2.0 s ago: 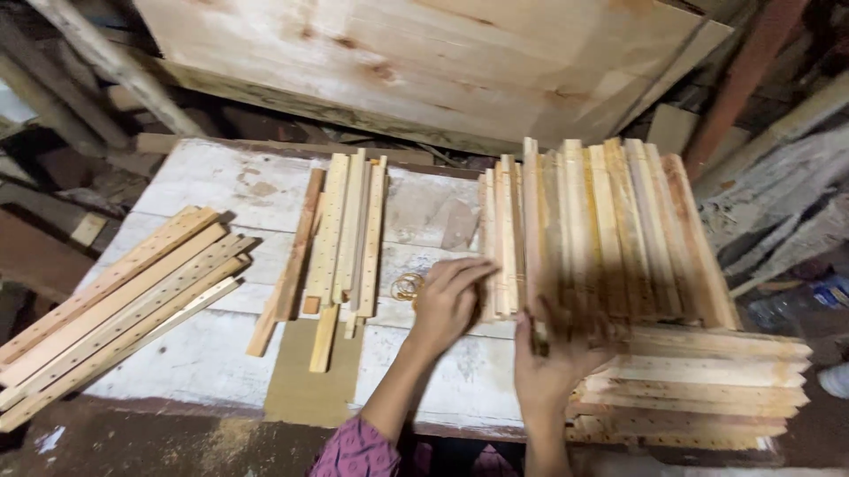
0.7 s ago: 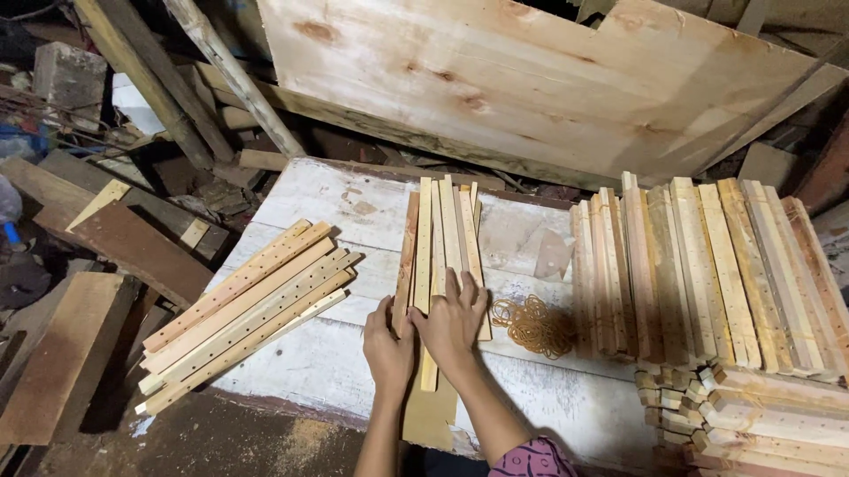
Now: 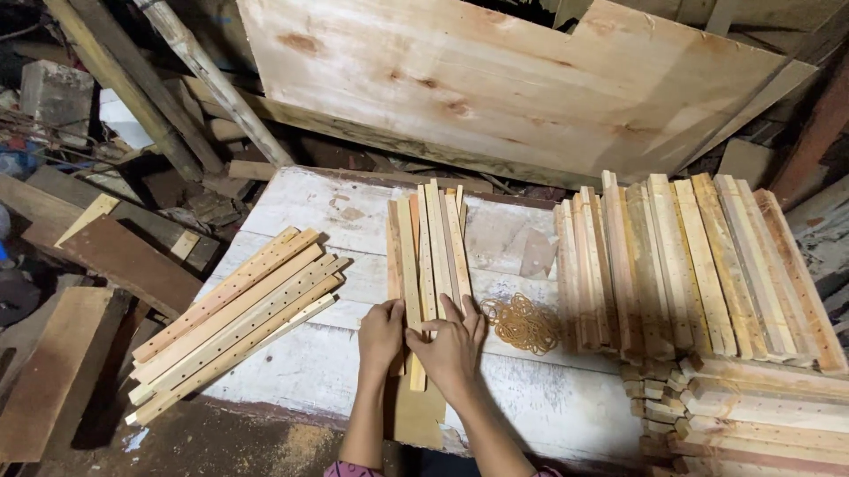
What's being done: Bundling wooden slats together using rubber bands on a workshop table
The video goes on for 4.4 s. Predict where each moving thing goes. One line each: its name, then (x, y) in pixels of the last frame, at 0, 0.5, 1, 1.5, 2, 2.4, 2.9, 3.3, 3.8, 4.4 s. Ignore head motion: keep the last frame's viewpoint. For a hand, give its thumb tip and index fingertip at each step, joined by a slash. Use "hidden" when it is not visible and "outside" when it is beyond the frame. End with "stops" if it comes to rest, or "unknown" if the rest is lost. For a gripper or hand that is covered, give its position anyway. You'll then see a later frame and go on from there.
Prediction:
bundle of drilled wooden slats: (403, 269) (396, 270) (477, 349) (455, 366) (450, 367) (446, 369) (444, 367) stops
tan rubber band: hidden hidden hidden hidden hidden hidden hidden (513, 306) (519, 298) (503, 346)
left hand: (403, 308)/(403, 308) (392, 306)/(385, 309) (415, 395)/(414, 364) (426, 368)/(433, 347) (511, 375)/(509, 356) stops
right hand: (409, 335)/(419, 327) (409, 341)/(414, 325) (489, 328)/(522, 296) (517, 364)/(542, 346) (518, 364)/(546, 345) (535, 372)/(553, 348) (518, 306)/(508, 304) (518, 312)/(516, 306) (521, 299)/(522, 293) (509, 356)/(507, 349)

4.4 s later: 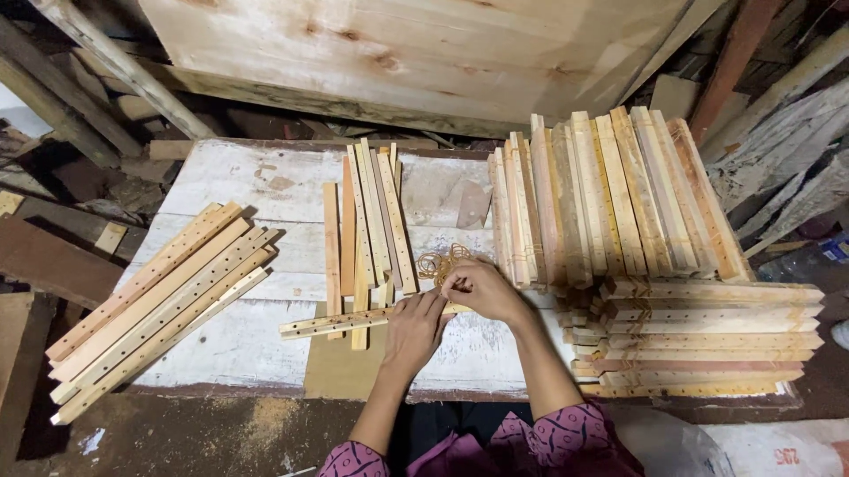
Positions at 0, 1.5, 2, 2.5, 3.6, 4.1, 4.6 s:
bundle of drilled wooden slats: (379, 318) (366, 322) (373, 335) (360, 360) (396, 261) (403, 288) (380, 302)
tan rubber band: (442, 290) (433, 296) (471, 332) (445, 319) hidden hidden hidden
left hand: (454, 315)/(447, 299) (424, 282)/(417, 264) (462, 336)/(445, 315) (437, 328)/(420, 309) (422, 289)/(396, 264) (406, 302)/(401, 278) (398, 311)/(396, 291)
right hand: (448, 298)/(446, 292) (505, 329)/(487, 351) (465, 314)/(453, 300) (463, 320)/(457, 289) (446, 346)/(443, 323) (458, 244)/(489, 217) (459, 278)/(472, 262)

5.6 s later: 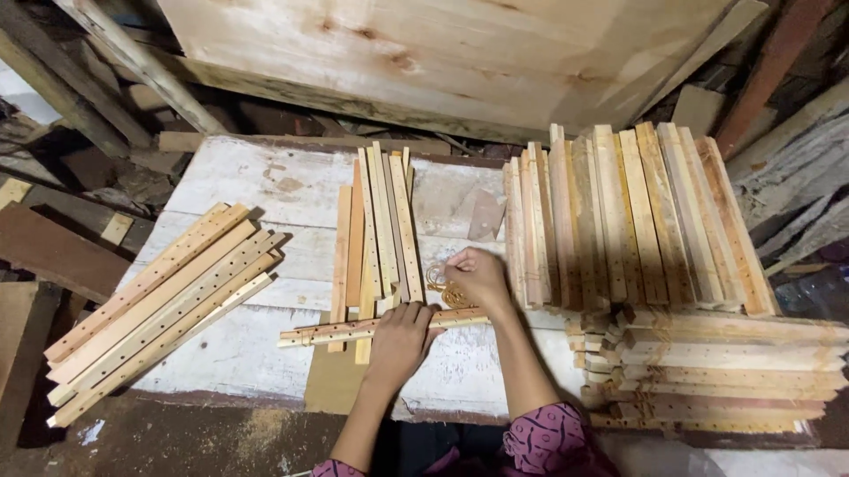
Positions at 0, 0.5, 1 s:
tan rubber band: (442, 270) (481, 305) (454, 313)
left hand: (443, 331)/(434, 313) (439, 332)/(426, 316) (450, 322)/(445, 294)
right hand: (445, 275)/(449, 268) (484, 307)/(492, 296) (446, 331)/(442, 321)

